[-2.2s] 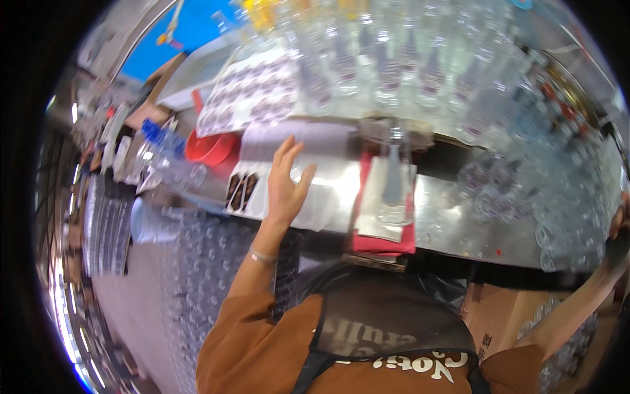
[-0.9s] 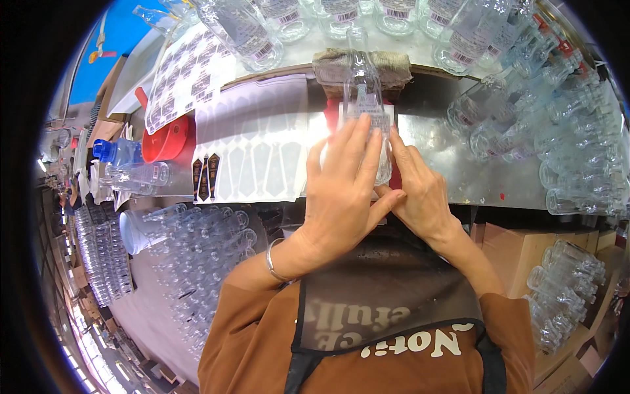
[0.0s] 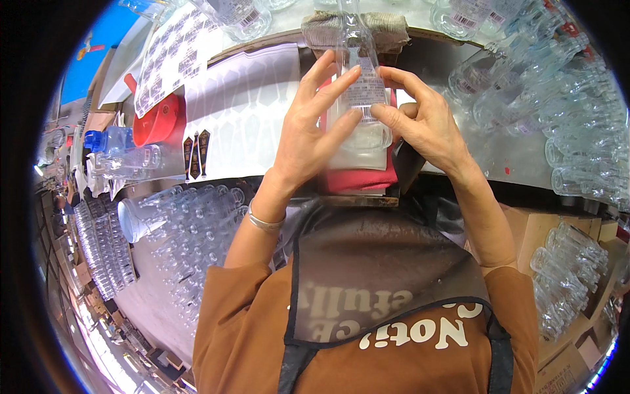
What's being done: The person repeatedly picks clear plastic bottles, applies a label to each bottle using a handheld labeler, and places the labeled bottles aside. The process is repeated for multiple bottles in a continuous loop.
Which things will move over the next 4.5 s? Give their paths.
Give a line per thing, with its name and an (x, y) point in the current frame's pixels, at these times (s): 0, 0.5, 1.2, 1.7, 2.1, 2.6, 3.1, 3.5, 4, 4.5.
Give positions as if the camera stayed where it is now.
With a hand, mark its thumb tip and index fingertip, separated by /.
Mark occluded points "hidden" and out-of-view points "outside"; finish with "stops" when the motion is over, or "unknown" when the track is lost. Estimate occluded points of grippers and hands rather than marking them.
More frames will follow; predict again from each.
clear bottle: (362, 87) (362, 87) (363, 85) (367, 87) (366, 90) (358, 87) (359, 86) (360, 87) (364, 88) (393, 109)
black flat scraper: (408, 164) (406, 160) (423, 97) (406, 85) (390, 75) (365, 62) (364, 76) (386, 67) (341, 31) (456, 69)
left hand: (359, 113)/(359, 70) (359, 111)/(359, 66) (360, 112)/(359, 67) (371, 157)/(317, 74) (377, 157)/(301, 80) (356, 157)/(319, 87) (357, 158)/(320, 86) (322, 103)/(307, 59) (319, 42)/(347, 53) (390, 122)/(364, 60)
right hand: (374, 109)/(381, 77) (376, 103)/(380, 74) (434, 72)/(422, 71) (385, 52)/(372, 36) (356, 78)/(340, 67) (384, 72)/(380, 50) (368, 80)/(365, 62) (402, 77)/(397, 63) (351, 48)/(356, 40) (434, 79)/(436, 41)

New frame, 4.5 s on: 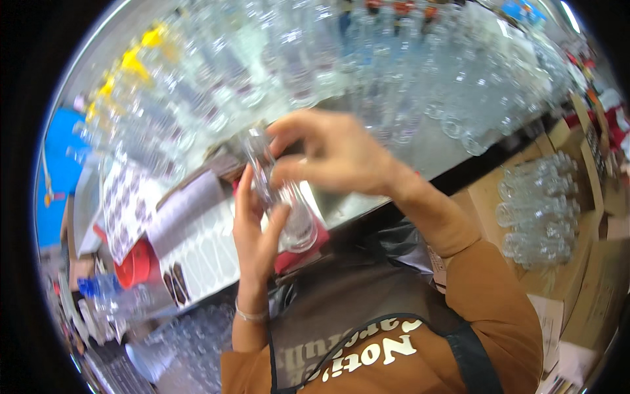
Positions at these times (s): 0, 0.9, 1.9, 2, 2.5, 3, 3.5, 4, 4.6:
clear bottle: (281, 197) (416, 134) stops
clear bottle: hidden hidden (252, 193) (258, 193) (266, 188) (269, 186) (277, 183) (277, 183) (272, 187)
black tie-shaped label: (180, 280) (180, 280) (180, 280) (180, 280) (180, 280) (180, 280) (180, 280) (198, 275) (234, 161)
left hand: (287, 205)/(252, 168) (328, 220)/(316, 179) (249, 212)/(239, 192) (251, 216)/(238, 196) (255, 214)/(242, 191) (270, 206)/(248, 186) (193, 256)/(169, 263) (231, 286)/(207, 270) (255, 190)/(252, 175)
right hand: (277, 170)/(274, 138) (434, 111)/(454, 83) (284, 206)/(273, 174) (286, 227)/(274, 192) (292, 215)/(281, 182) (300, 221)/(288, 186) (328, 195)/(317, 174) (333, 184)/(323, 169) (307, 231)/(292, 188)

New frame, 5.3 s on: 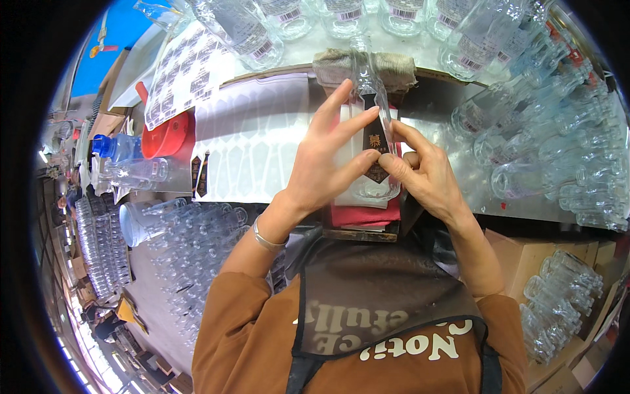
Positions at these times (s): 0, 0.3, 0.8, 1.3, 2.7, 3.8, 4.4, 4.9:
black flat scraper: (411, 210) (410, 212) (410, 210) (413, 214) hidden (414, 145) (432, 133) (390, 74)
left hand: (371, 156)/(375, 111) (368, 145)/(370, 96) (374, 140)/(369, 91) (367, 163)/(348, 112) (354, 159)/(335, 117) (353, 89)/(374, 103) (366, 77)/(371, 104) (322, 105)/(333, 95)
right hand: (382, 160)/(389, 128) (383, 162)/(392, 126) (383, 160)/(391, 127) (388, 166)/(393, 135) (385, 133)/(368, 121) (377, 82)/(387, 111) (435, 83)/(412, 100) (394, 73)/(385, 51)

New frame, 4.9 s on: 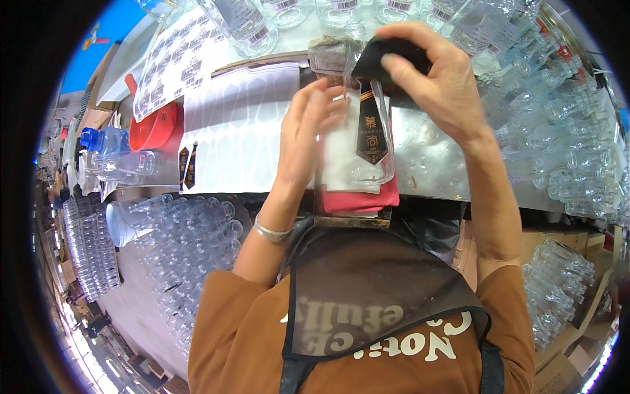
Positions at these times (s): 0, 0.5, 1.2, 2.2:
black flat scraper: (386, 59) (363, 79) (383, 96) (399, 170)
left hand: (317, 89)/(326, 82) (373, 187)/(322, 112) (367, 188)/(316, 110) (374, 177)/(334, 112)
right hand: (390, 59)/(381, 37) (375, 84)/(368, 66) (400, 95)/(393, 80) (407, 154)/(394, 152)

